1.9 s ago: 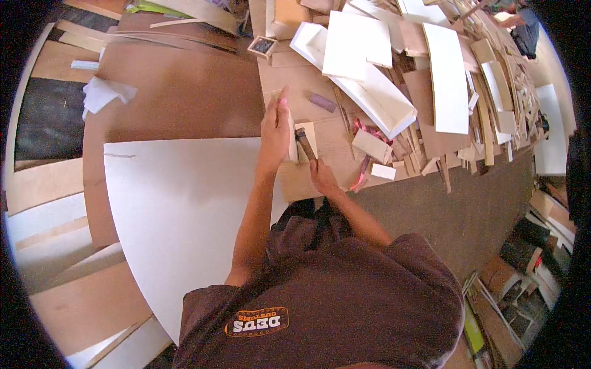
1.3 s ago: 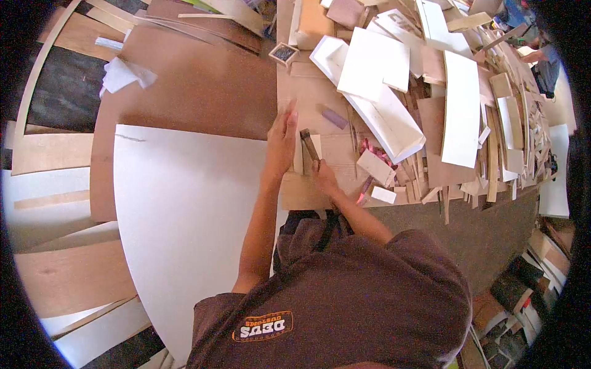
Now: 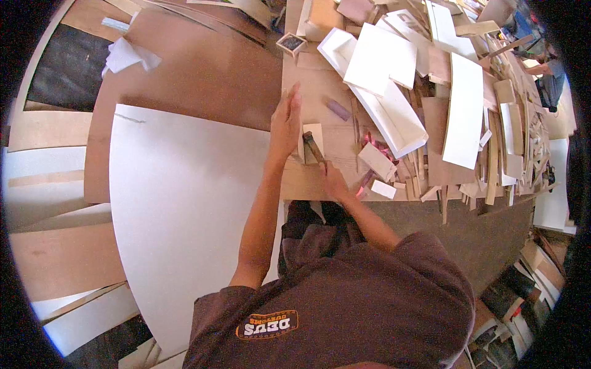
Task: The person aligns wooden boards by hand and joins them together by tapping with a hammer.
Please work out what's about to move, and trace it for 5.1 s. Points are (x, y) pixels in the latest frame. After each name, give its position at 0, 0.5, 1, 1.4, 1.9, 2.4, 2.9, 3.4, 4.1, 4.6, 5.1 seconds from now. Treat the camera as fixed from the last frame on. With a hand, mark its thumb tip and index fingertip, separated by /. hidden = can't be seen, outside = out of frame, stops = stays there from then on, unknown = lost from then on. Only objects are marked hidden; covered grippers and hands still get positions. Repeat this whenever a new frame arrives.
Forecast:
hammer with wooden handle: (318, 155) (320, 170) (334, 162) (324, 161) (345, 175) stops
L-shaped wooden board assembly: (300, 138) (300, 141) (286, 144) (257, 164) (263, 162) (285, 136) (302, 117) (329, 92) (319, 138) (329, 142) (335, 136)
left hand: (297, 98)/(297, 85) (299, 96)/(297, 84) (284, 117)/(262, 93) (230, 158)/(206, 147) (210, 180)/(199, 173) (215, 146)/(231, 140) (227, 130)/(241, 120) (237, 119)/(256, 107) (289, 109)/(293, 96) (292, 115)/(299, 106) (306, 111)/(301, 108)
right hand: (320, 164)/(326, 167) (324, 176)/(330, 179) (336, 157)/(345, 158) (333, 153)/(340, 142) (322, 117)/(312, 113) (362, 92)/(347, 97) (358, 114)/(365, 87) (366, 105)/(373, 95) (341, 144)/(341, 125) (334, 180)/(354, 113) (340, 166)/(357, 110)

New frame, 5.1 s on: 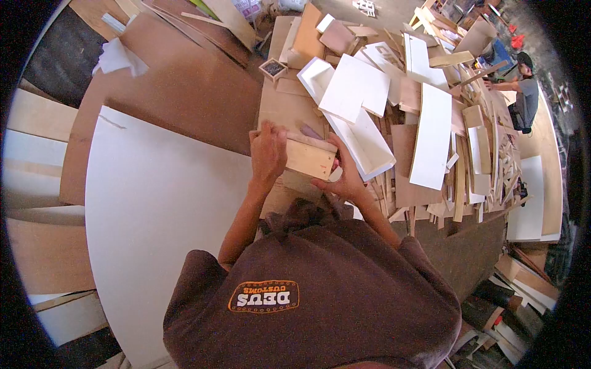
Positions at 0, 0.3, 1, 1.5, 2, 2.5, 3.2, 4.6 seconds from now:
L-shaped wooden board assembly: (308, 155) (304, 161) (257, 195) (236, 198) (268, 160) (263, 157) (268, 163) (254, 165)
left hand: (284, 131)/(279, 129) (272, 136)/(277, 138) (213, 206)/(217, 194) (201, 222)/(203, 207) (232, 147)/(235, 136) (209, 158)/(218, 141) (242, 172)/(239, 171) (236, 160)/(240, 168)
right hand: (312, 183)/(330, 133) (313, 189)/(332, 148) (280, 227)/(286, 185) (264, 226)/(266, 184) (289, 179)/(306, 161) (280, 185)/(298, 147) (305, 191)/(293, 178) (290, 178)/(300, 165)

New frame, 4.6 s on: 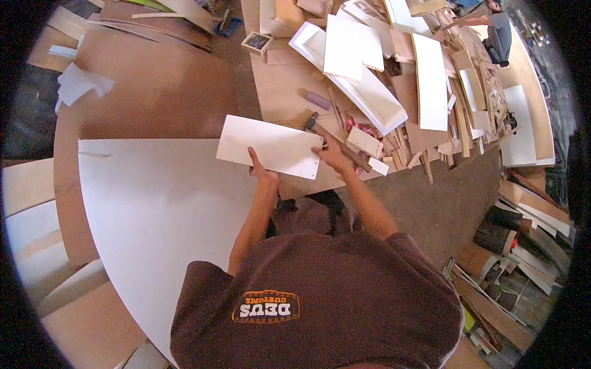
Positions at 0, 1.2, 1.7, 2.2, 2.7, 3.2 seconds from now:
hammer with wooden handle: (337, 144) (337, 144) (330, 134) (341, 149) (329, 147) (351, 137)
L-shaped wooden board assembly: (271, 147) (283, 171) stops
left hand: (251, 147)/(252, 153) (294, 137)/(281, 135) (292, 136)/(280, 137) (291, 137)/(281, 142) stops
right hand: (312, 150)/(317, 134) (310, 150)/(307, 135) (328, 144)/(329, 131) (337, 155)/(341, 153) (327, 153)/(333, 149) (342, 144)/(348, 145)

